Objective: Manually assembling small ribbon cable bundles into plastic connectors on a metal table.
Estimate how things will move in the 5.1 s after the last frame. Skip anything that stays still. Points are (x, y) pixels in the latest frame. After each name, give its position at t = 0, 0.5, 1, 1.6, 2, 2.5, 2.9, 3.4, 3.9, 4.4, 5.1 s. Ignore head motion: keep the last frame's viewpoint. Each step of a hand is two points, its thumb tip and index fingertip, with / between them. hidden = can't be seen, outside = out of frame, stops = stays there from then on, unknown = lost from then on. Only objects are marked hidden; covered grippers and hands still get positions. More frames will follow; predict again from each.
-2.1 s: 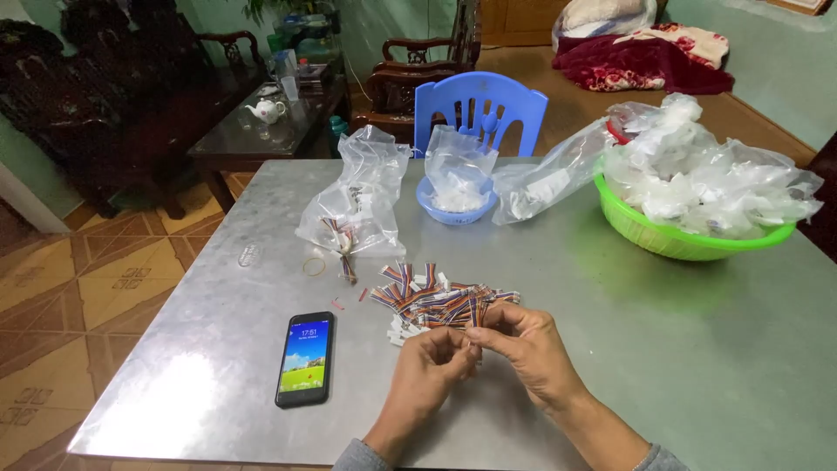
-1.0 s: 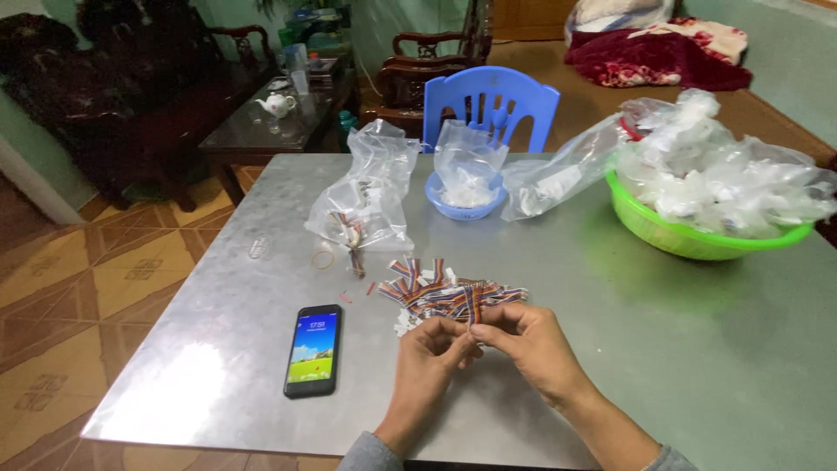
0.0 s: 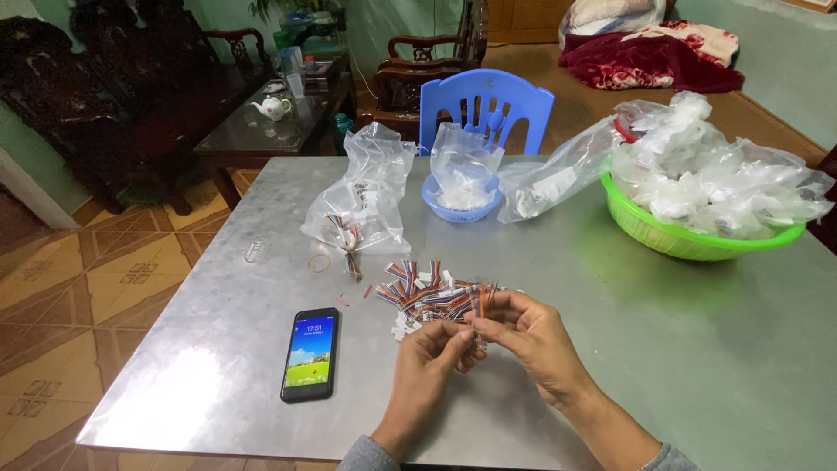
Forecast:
multicolored ribbon cable: (480, 310) (508, 312) (519, 311) (502, 307) (493, 314) (493, 313) (498, 320) (499, 320) (496, 317) (496, 320) (485, 328)
left hand: (469, 331)/(474, 344) (469, 351)/(468, 334) (468, 351)/(466, 349) (451, 317)/(459, 304) (450, 315)/(449, 314) (464, 323)/(468, 313) (461, 318)/(464, 306) (465, 322)/(469, 303) (466, 323)/(469, 303) stops
right hand: (473, 322)/(472, 310) (495, 305)/(497, 307) (504, 315)/(507, 320) (489, 318)/(492, 325) (481, 322)/(486, 330) (482, 322)/(482, 326) (484, 329)/(480, 330) (485, 328)/(480, 329) (486, 327)/(481, 329) (480, 327)/(478, 331) (476, 341)/(480, 336)

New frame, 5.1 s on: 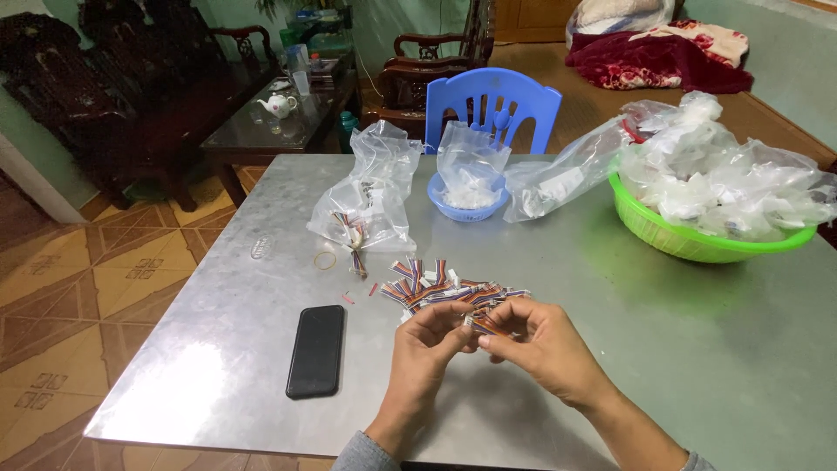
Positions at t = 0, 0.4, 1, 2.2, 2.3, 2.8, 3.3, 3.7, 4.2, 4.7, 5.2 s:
multicolored ribbon cable: (490, 327) (488, 318) (495, 317) (510, 313) (510, 313) (512, 315) (501, 320) (498, 328) stops
left hand: (472, 325)/(473, 308) (471, 328)/(472, 312) (477, 324)/(476, 322) (480, 331)/(480, 311) (481, 331)/(480, 311) (480, 331)/(482, 312) (477, 333)/(477, 315) (477, 336)/(477, 321) (477, 330)/(476, 332) (476, 337)/(476, 325) (478, 339)/(478, 320)
right hand: (481, 340)/(485, 335) (485, 329)/(490, 336) (486, 331)/(491, 332) (497, 331)/(501, 330) (497, 331)/(503, 331) (496, 330)/(503, 332) (488, 329)/(488, 330) (485, 339)/(493, 342) (481, 341)/(491, 342) (488, 333)/(494, 338) (492, 336)/(499, 339)

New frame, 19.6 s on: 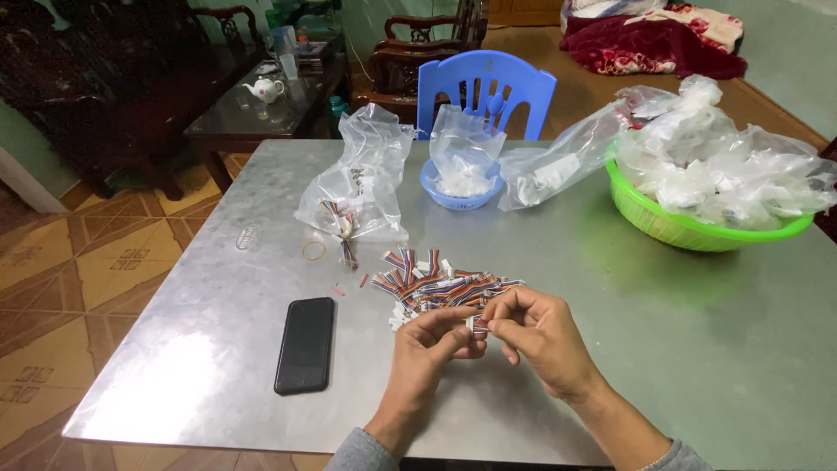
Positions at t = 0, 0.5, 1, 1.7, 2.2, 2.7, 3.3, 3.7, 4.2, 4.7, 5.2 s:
multicolored ribbon cable: (485, 323) (484, 323) (485, 322) (568, 293) (591, 313) stops
small white plastic connector: (471, 323) (471, 322) (472, 324) (535, 291) (560, 296) stops
multicolored ribbon cable: hidden hidden hidden (476, 318) (475, 322) (490, 319) (463, 304) (478, 304) (460, 303) (483, 307) (480, 306)
left hand: (471, 329)/(479, 310) (471, 327)/(478, 309) (472, 329)/(477, 312) (413, 324)/(405, 286) (436, 335)/(438, 308) (436, 316)/(434, 302) (483, 331)/(477, 334) (481, 342)/(483, 346) (463, 328)/(464, 336) (483, 335)/(483, 348) (482, 332)/(480, 341)
right hand: (491, 325)/(497, 333) (488, 325)/(498, 334) (485, 322)/(491, 330) (547, 295)/(555, 305) (492, 330)/(491, 319) (513, 319)/(509, 320) (481, 314)/(477, 307) (475, 332)/(486, 336) (477, 316)/(464, 296) (475, 326)/(495, 337) (477, 319)/(481, 326)

